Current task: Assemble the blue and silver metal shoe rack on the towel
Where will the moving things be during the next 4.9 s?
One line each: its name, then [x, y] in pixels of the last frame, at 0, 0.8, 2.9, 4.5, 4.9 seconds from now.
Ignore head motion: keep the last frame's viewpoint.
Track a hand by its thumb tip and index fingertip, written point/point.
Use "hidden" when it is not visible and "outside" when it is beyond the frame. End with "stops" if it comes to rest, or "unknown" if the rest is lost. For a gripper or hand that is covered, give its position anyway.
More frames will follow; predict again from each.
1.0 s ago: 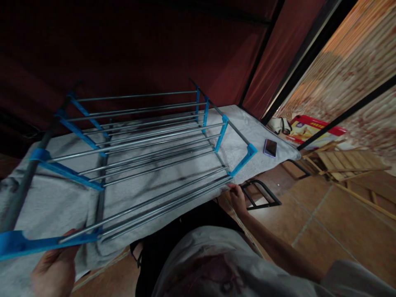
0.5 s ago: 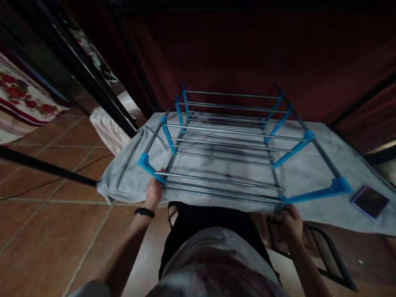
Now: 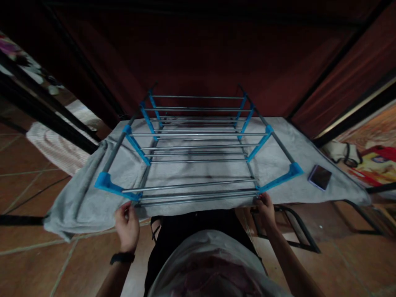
silver metal rod: hidden [188, 209] [201, 183] [203, 183] [203, 180]
left hand: [134, 206]/[136, 203] [169, 214]/[173, 209] unknown
right hand: [257, 200]/[258, 195] [257, 200]/[258, 191] [265, 177]/[261, 176] [280, 173]/[315, 158] [204, 185]/[185, 179]

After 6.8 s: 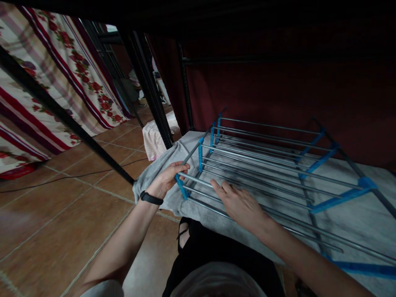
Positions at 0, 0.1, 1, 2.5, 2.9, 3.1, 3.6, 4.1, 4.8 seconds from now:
silver metal rod: [257, 205] [257, 205] [259, 208] [265, 212] [263, 205] stops
left hand: [191, 168]/[187, 169] [192, 171]/[190, 168] [192, 166]/[188, 170] [187, 158]/[191, 166] [174, 187]/[172, 169] [226, 234]/[246, 238] [249, 217]/[265, 215] [251, 216]/[263, 215] [250, 226]/[252, 225]
right hand: [229, 197]/[212, 183] [229, 197]/[211, 183] [228, 198]/[211, 185] [224, 198]/[210, 185] [264, 247]/[251, 232] [305, 266]/[298, 260] [346, 282]/[355, 281] [329, 260]/[326, 256] [330, 259]/[322, 250]

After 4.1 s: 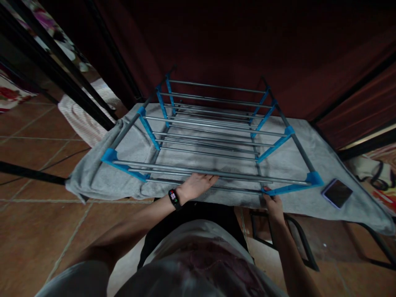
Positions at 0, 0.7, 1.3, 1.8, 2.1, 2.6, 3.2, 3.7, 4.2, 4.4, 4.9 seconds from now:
blue and silver metal shoe rack: [210, 140] [213, 136] [215, 138] [209, 136] [208, 140] [208, 142] [208, 141] [213, 139] [213, 136] [214, 136] [217, 135]
left hand: [208, 181]/[218, 178] [210, 189]/[212, 187] [208, 188]/[213, 188] [211, 197]/[222, 194] [221, 188]/[230, 181] [235, 186]/[241, 185] [238, 189]/[245, 188] [248, 186]/[255, 185] [248, 185]/[255, 185] [255, 187]/[262, 185] [269, 190]/[275, 185]
right hand: [265, 194]/[264, 192] [265, 194]/[262, 189] [263, 196]/[261, 187] [264, 195]/[262, 189] [264, 195]/[263, 190] [263, 195]/[264, 190] [271, 190]/[271, 186] [270, 191]/[268, 184] [271, 191]/[271, 185] stops

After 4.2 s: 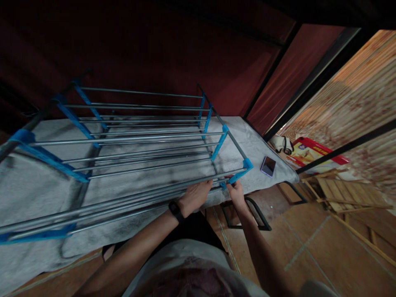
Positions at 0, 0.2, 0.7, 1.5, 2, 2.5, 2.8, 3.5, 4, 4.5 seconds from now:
silver metal rod: [145, 201] [146, 201] [149, 199] [147, 205] [162, 199] [142, 204] [151, 199] stops
left hand: [206, 188]/[213, 185] [213, 187]/[219, 183] [225, 184]/[229, 178] [233, 180]/[234, 179] [232, 186]/[235, 182] [235, 183]/[232, 181] [233, 181]/[232, 178] stops
right hand: [227, 184]/[226, 178] [227, 183]/[227, 180] [227, 183]/[226, 180] [231, 185]/[231, 184] [233, 187]/[234, 185] [232, 184]/[232, 185] [232, 184]/[229, 181] [231, 184]/[228, 179] [229, 184]/[227, 180] [230, 184]/[228, 183]

